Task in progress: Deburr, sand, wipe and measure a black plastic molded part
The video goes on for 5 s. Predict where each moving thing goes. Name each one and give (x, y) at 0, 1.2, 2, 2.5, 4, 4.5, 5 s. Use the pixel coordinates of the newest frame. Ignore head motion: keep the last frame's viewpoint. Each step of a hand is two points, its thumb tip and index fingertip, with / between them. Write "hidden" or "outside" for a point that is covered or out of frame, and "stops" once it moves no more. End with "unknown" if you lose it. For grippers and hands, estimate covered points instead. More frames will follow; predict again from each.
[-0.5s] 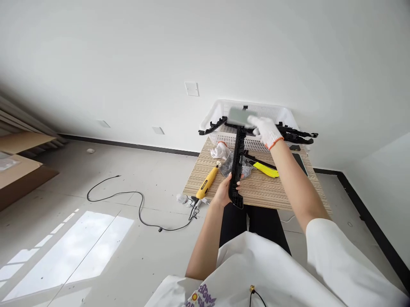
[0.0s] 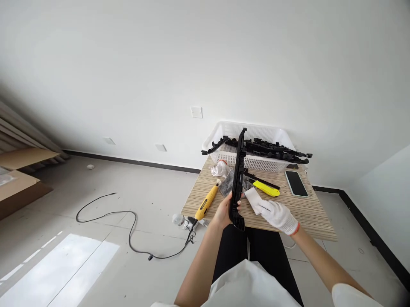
long black plastic molded part: (238, 177) (248, 171) (244, 172) stops
yellow rotary tool: (207, 202) (207, 202) (213, 195) (234, 150) (233, 171) (233, 188) (234, 198)
left hand: (233, 190)/(240, 189) (246, 200)/(246, 193) (213, 201)/(208, 197) (232, 156)/(227, 149) (229, 179)/(229, 166) (229, 193)/(229, 179) (230, 207)/(229, 191)

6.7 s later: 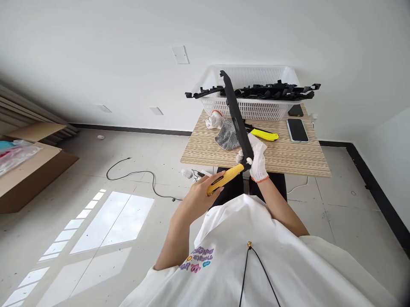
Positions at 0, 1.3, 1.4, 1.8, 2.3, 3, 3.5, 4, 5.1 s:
yellow rotary tool: (225, 178) (222, 148) (223, 148) (222, 140) (221, 126) (213, 135) (220, 142) (220, 145) (231, 157)
left hand: (220, 187)/(224, 173) (222, 157)/(219, 143) (222, 156)/(219, 142) (221, 150)/(219, 135) (222, 137)/(219, 123) (215, 147)/(211, 134) (218, 153)/(218, 140) (219, 154)/(219, 143) (226, 164)/(228, 153)
right hand: (261, 139)/(244, 149) (256, 139)/(243, 149) (255, 139)/(244, 149) (251, 141)/(245, 147) stops

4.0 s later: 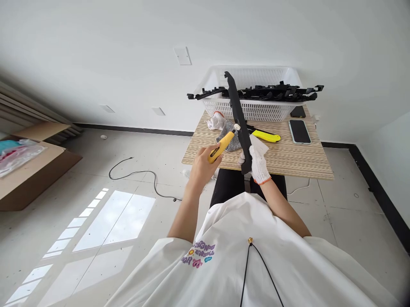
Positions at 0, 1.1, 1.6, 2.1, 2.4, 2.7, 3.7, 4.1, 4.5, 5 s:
yellow rotary tool: (222, 147) (232, 159) (227, 143) (228, 129) (228, 135) (224, 134) (222, 145) (222, 152) (222, 160) (226, 171)
left hand: (221, 156)/(220, 145) (228, 165)/(230, 154) (224, 153)/(224, 142) (225, 138)/(227, 129) (225, 144)/(226, 134) (221, 142)/(220, 134) (218, 154)/(219, 146) (219, 159)/(220, 152) (218, 167)/(219, 160) (221, 176)/(222, 170)
right hand: (250, 143)/(245, 149) (252, 142)/(247, 150) (251, 143)/(247, 151) (250, 143)/(247, 149) (250, 141)/(246, 149) (251, 142)/(247, 149) (250, 142)/(245, 149) (252, 142)/(244, 149) (264, 139)/(244, 147) (264, 138)/(245, 147)

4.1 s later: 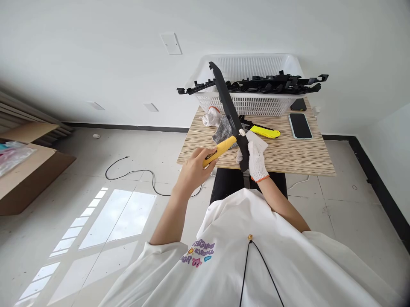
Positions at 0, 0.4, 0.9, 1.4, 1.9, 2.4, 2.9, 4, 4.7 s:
long black plastic molded part: (231, 114) (230, 114) (232, 115) (234, 117) (233, 120) (233, 120) (236, 114) stops
yellow rotary tool: (219, 151) (218, 159) (223, 172) (222, 155) (215, 136) (203, 102) (200, 102) (195, 135) (195, 135)
gray wiping cloth: (224, 132) (224, 132) (224, 132) (224, 132) (224, 132) (224, 132) (224, 132) (228, 130) (229, 108)
left hand: (215, 160)/(216, 151) (214, 168)/(216, 160) (218, 178)/(220, 170) (216, 162)/(218, 154) (211, 143)/(212, 134) (202, 112)/(201, 102) (200, 111)/(198, 103) (231, 144)/(228, 141) (216, 102)/(219, 103)
right hand: (251, 139)/(242, 147) (263, 135)/(242, 145) (263, 135)/(243, 145) (264, 135)/(245, 146) (258, 138)/(243, 147) (253, 139)/(247, 149) stops

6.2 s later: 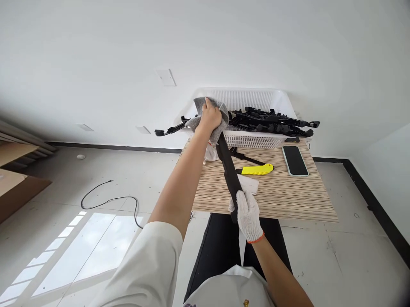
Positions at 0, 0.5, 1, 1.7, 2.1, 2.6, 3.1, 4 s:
gray wiping cloth: (211, 117) hidden hidden (215, 124) (215, 130) (220, 148) (229, 167) (230, 169)
right hand: (238, 192)/(234, 189) (237, 192)/(232, 188) (234, 199)/(234, 193) (237, 196)/(234, 196) (237, 194)/(232, 199) (237, 193)/(232, 193) (236, 196)/(235, 192) (241, 192)/(236, 192)

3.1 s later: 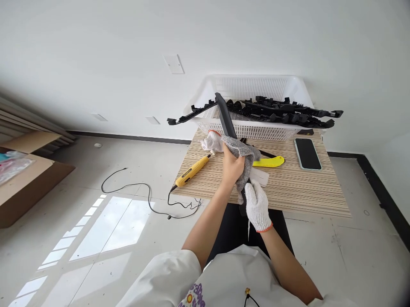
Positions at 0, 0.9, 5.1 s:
gray wiping cloth: (241, 158) (241, 160) (237, 176)
left hand: (245, 149)/(235, 139) (236, 154)/(237, 154) (166, 250)/(195, 274)
right hand: (246, 187)/(245, 183) (252, 183)/(246, 183) (246, 176)/(238, 173)

